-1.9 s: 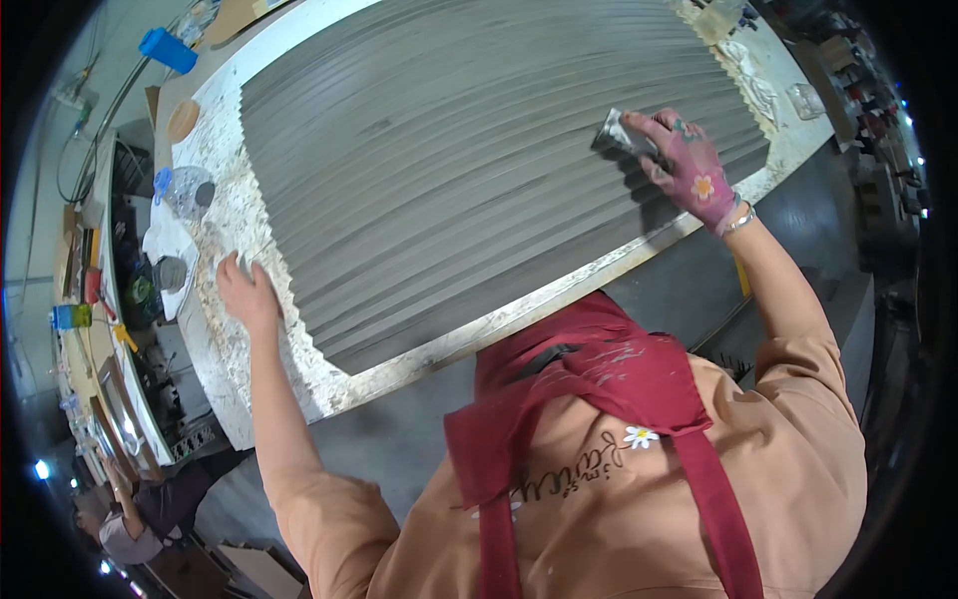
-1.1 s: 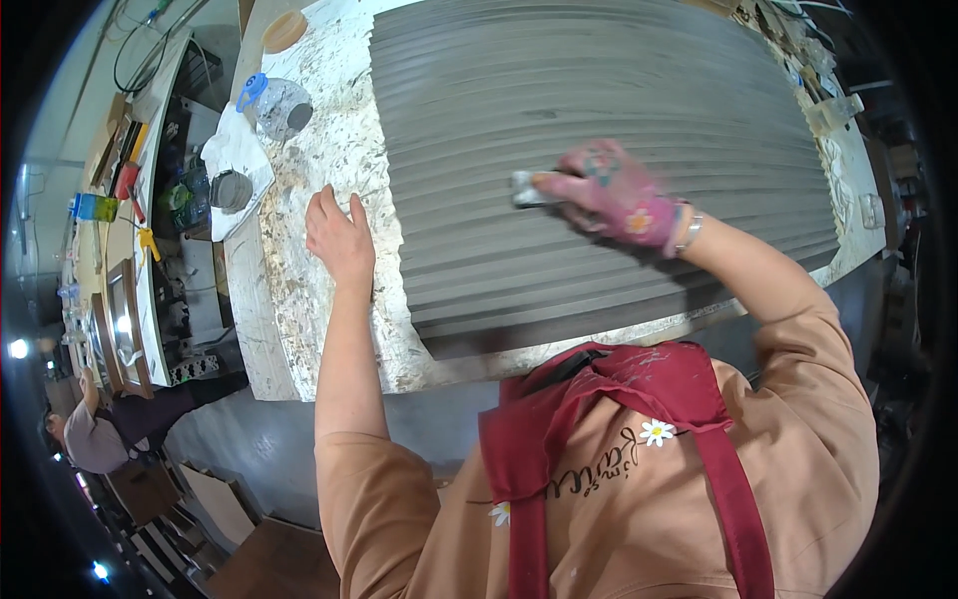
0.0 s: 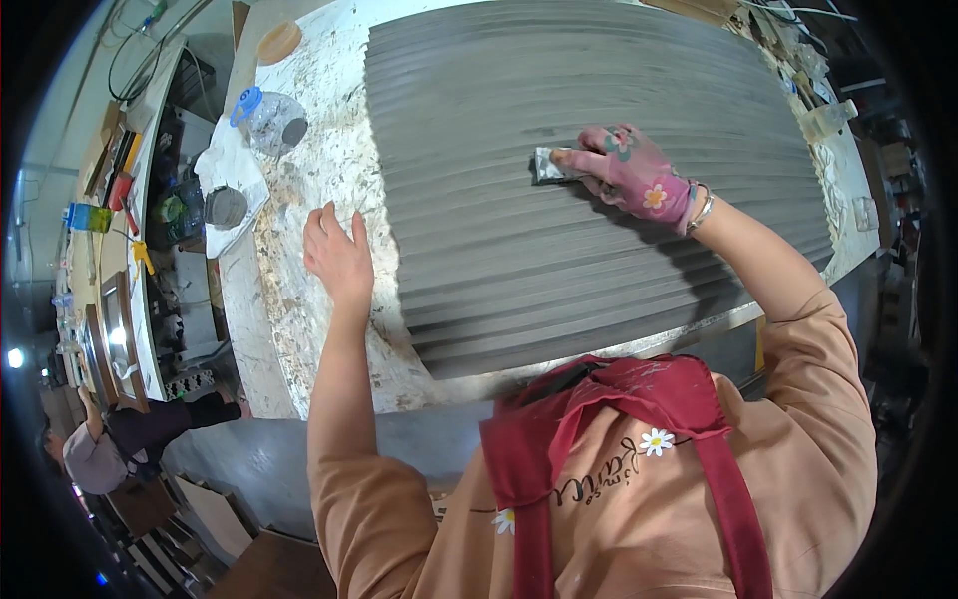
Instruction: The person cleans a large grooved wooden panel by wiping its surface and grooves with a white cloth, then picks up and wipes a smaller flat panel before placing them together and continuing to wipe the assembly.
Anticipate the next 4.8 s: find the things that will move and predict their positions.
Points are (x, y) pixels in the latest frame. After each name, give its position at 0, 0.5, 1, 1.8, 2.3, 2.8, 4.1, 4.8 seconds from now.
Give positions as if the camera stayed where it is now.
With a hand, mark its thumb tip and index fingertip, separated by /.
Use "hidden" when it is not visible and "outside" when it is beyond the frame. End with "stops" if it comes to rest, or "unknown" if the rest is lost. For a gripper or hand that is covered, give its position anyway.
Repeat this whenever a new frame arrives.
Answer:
small metal putty scraper: (551, 165) (543, 145) (437, 204) (734, 153) (766, 160) (704, 162) (381, 165) (702, 91)
left hand: (357, 220)/(329, 206) (353, 221)/(326, 208) (350, 221)/(323, 209) (340, 222)/(318, 208) (340, 222)/(320, 209) (338, 226)/(318, 212) (348, 229)/(327, 212) (340, 229)/(324, 211)
right hand: (581, 182)/(554, 161) (582, 170)/(558, 145) (475, 219)/(442, 207) (740, 182)/(742, 153) (764, 189)/(768, 161) (713, 203)/(709, 164) (384, 160)/(391, 135) (706, 116)/(704, 93)

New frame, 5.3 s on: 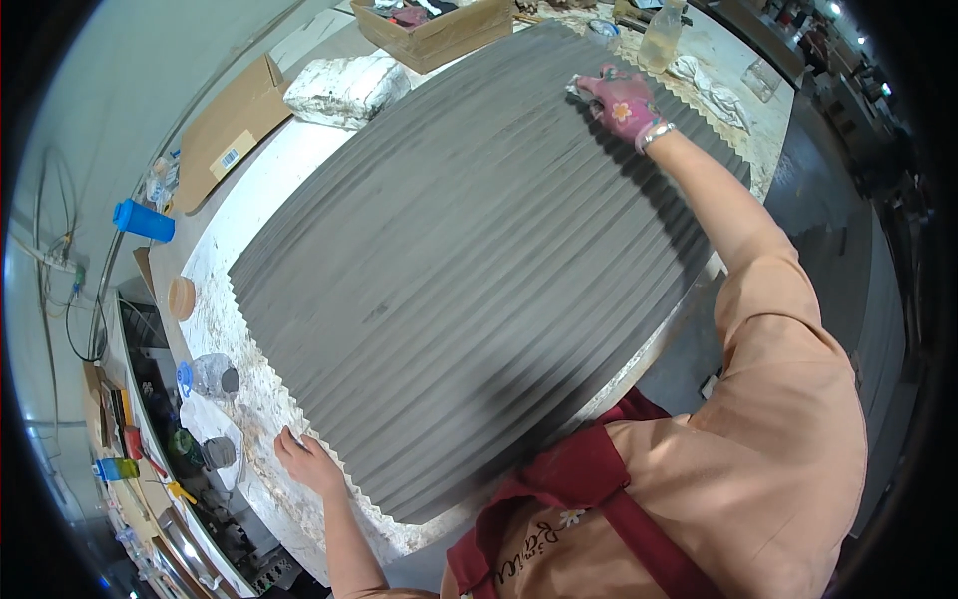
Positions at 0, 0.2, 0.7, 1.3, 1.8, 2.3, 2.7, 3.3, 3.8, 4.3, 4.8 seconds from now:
small metal putty scraper: (578, 88) (445, 239) (517, 160) (525, 182) (339, 269) (443, 168) (557, 71) (265, 365) (276, 272) (393, 141) (285, 239)
right hand: (591, 117)/(571, 90) (481, 239)/(452, 225) (551, 171)/(525, 145) (554, 203)/(525, 182) (356, 269)/(337, 253) (482, 154)/(470, 137) (579, 82)/(564, 58) (281, 363)/(264, 354) (303, 273)/(275, 263) (418, 152)/(393, 138) (294, 242)/(292, 233)

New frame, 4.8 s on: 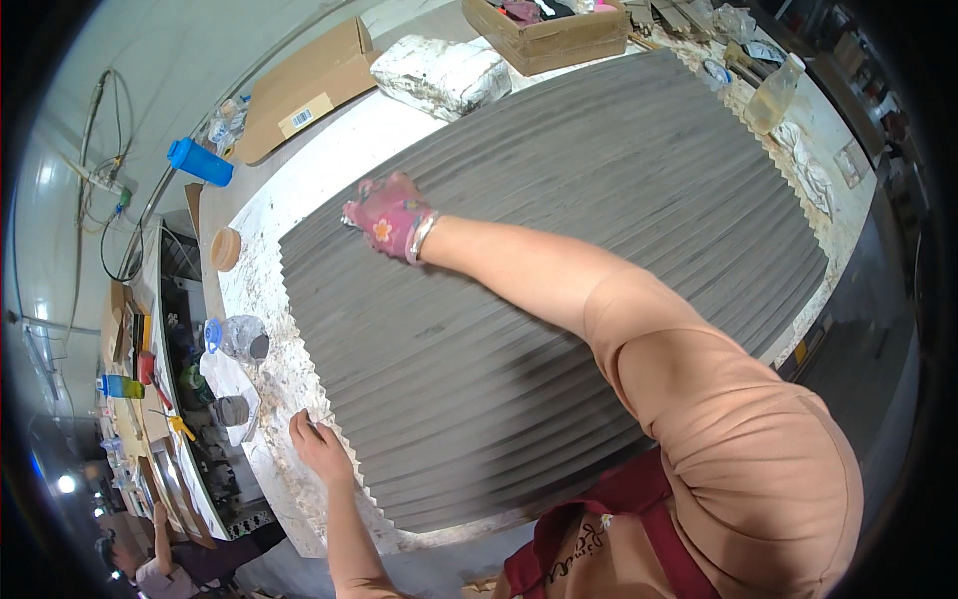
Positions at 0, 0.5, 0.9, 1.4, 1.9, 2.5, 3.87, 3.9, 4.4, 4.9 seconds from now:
small metal putty scraper: (350, 217) (521, 119) (679, 66) (653, 219) (669, 423) (628, 419) (708, 372) (681, 396) (495, 518) (340, 508)
left hand: (317, 428)/(304, 414) (314, 431)/(301, 416) (307, 430)/(297, 417) (305, 425)/(292, 412) (298, 409)/(284, 396) (410, 512)/(363, 486) (424, 503)/(374, 490) (425, 503)/(375, 490) (447, 502)/(388, 486) (454, 497)/(394, 489)
right hand: (359, 224)/(359, 211) (546, 151)/(521, 118) (685, 82)/(680, 66) (655, 245)/(644, 201) (654, 433)/(655, 399) (626, 436)/(614, 418) (726, 362)/(725, 327) (697, 384)/(693, 347) (548, 486)/(512, 479) (364, 490)/(336, 479)

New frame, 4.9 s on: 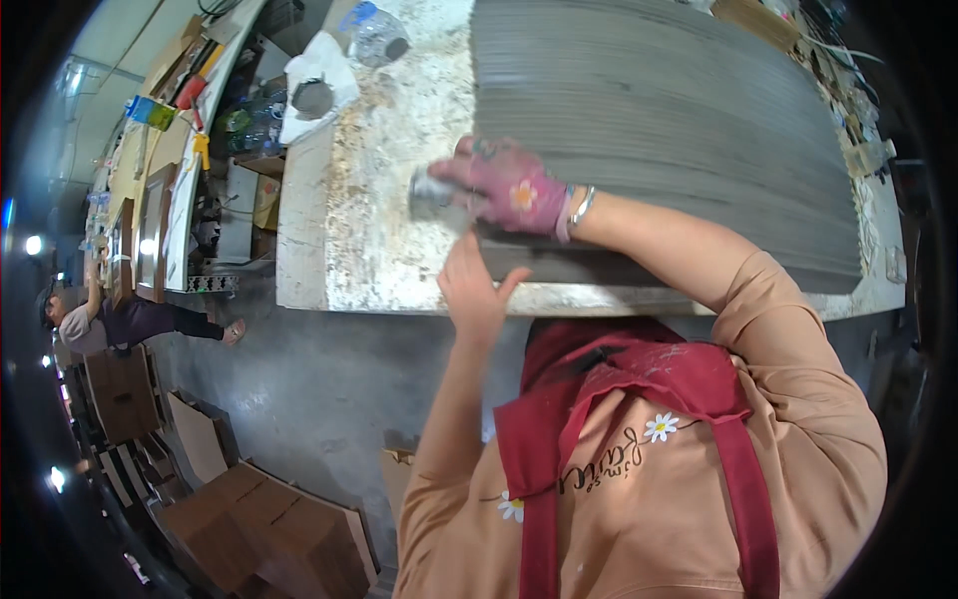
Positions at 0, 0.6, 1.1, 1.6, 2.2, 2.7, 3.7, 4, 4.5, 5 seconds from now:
small metal putty scraper: (433, 195) (354, 101) stops
white wiping cloth: (868, 222) (868, 222) (868, 222) (865, 209) (869, 251) (868, 238) (742, 256) (861, 285) (838, 210) (799, 189)
left hand: (526, 272)/(469, 233) (525, 286)/(472, 241) (492, 278)/(430, 243) (650, 284)/(620, 240) (693, 278)/(681, 242) (671, 281)/(665, 257) (670, 297)/(671, 293) (681, 299)/(686, 295) (676, 308)/(683, 301) (678, 308)/(683, 302)
right hand: (460, 198)/(438, 170) (374, 116)/(369, 105) (762, 141)/(760, 116) (861, 227)/(873, 224) (888, 263)/(884, 258) (845, 241)/(841, 220) (743, 281)/(747, 256) (856, 278)/(862, 264) (846, 231)/(838, 221) (807, 205)/(801, 186)

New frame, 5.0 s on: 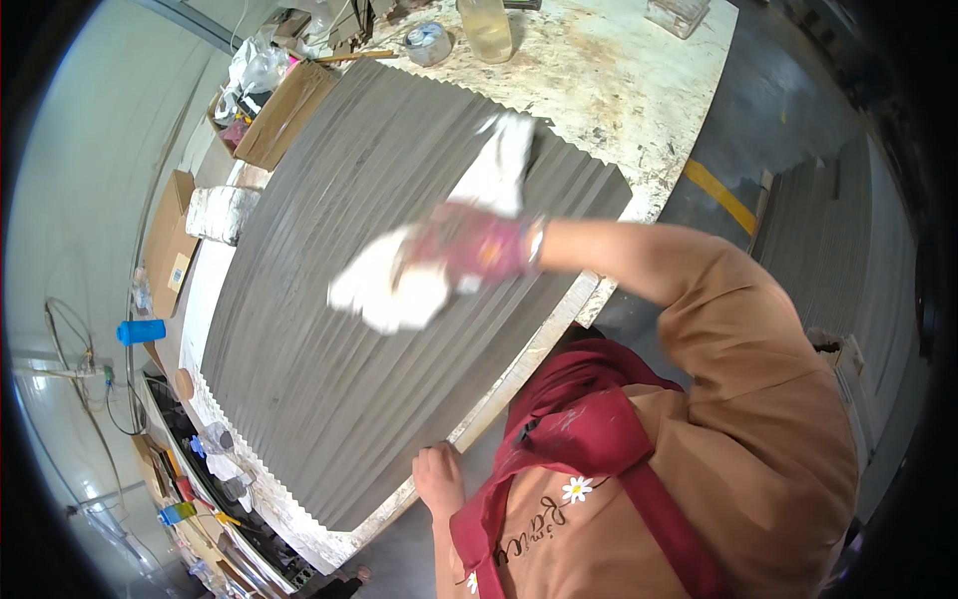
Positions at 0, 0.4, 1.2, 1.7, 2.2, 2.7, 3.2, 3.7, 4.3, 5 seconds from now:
white wiping cloth: (412, 270) (457, 173) (359, 473) (310, 500) (350, 488) (329, 546) (275, 538) (271, 510) (289, 534) (246, 482)
left hand: (449, 452)/(446, 448) (450, 447)/(446, 445) (402, 369)/(387, 344) (352, 481)/(331, 483) (387, 488)/(356, 487) (348, 536)/(340, 542) (313, 525)/(297, 524) (308, 507)/(297, 503) (300, 518)/(296, 515) (276, 464)/(265, 459)
right hand: (439, 262)/(418, 253) (512, 197)/(488, 182) (509, 386)/(460, 327) (544, 307)/(502, 246) (549, 302)/(508, 232) (541, 314)/(498, 254) (548, 309)/(512, 244) (541, 319)/(510, 247) (533, 328)/(505, 251) (522, 269)/(497, 216)

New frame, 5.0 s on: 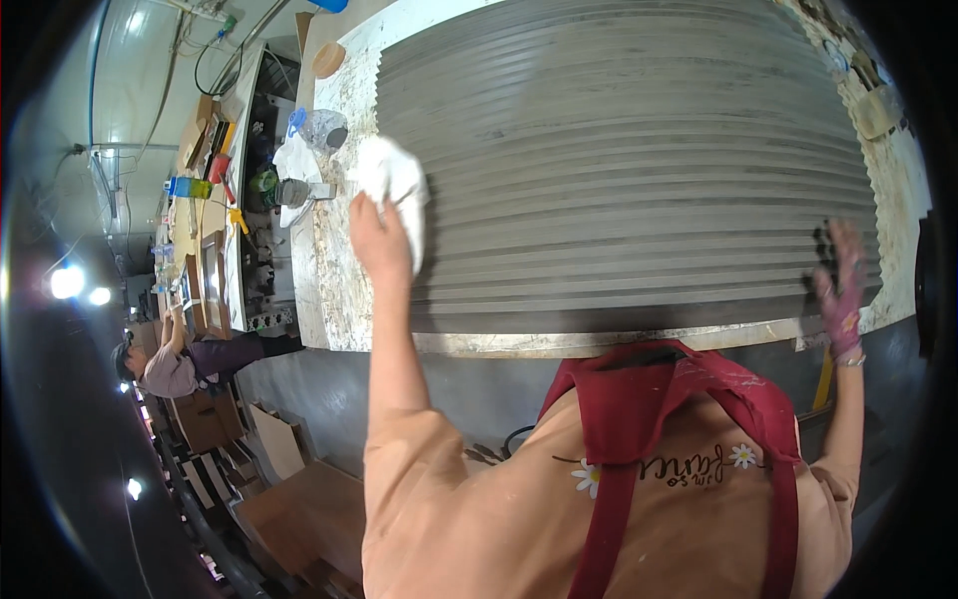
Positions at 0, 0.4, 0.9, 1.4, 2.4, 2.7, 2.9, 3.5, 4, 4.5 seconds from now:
white wiping cloth: (392, 192) (447, 151) (748, 140) (390, 164) (503, 100) (568, 77) (571, 138) (697, 86) (844, 161) (756, 224)
left hand: (405, 200)/(391, 186) (449, 189)/(441, 165) (747, 177)/(760, 151) (404, 189)/(396, 173) (480, 124)/(468, 104) (436, 101)/(427, 79) (468, 120)/(446, 98) (468, 120)/(445, 98) (474, 130)/(449, 109) (369, 146)/(347, 143)
right hand: (811, 274)/(825, 226) (838, 211)/(844, 177) (827, 203)/(838, 169) (833, 197)/(840, 162) (720, 145)/(721, 101) (579, 153)/(561, 104) (594, 197)/(573, 156) (716, 136)/(711, 94) (863, 184)/(860, 158) (750, 283)/(748, 229)

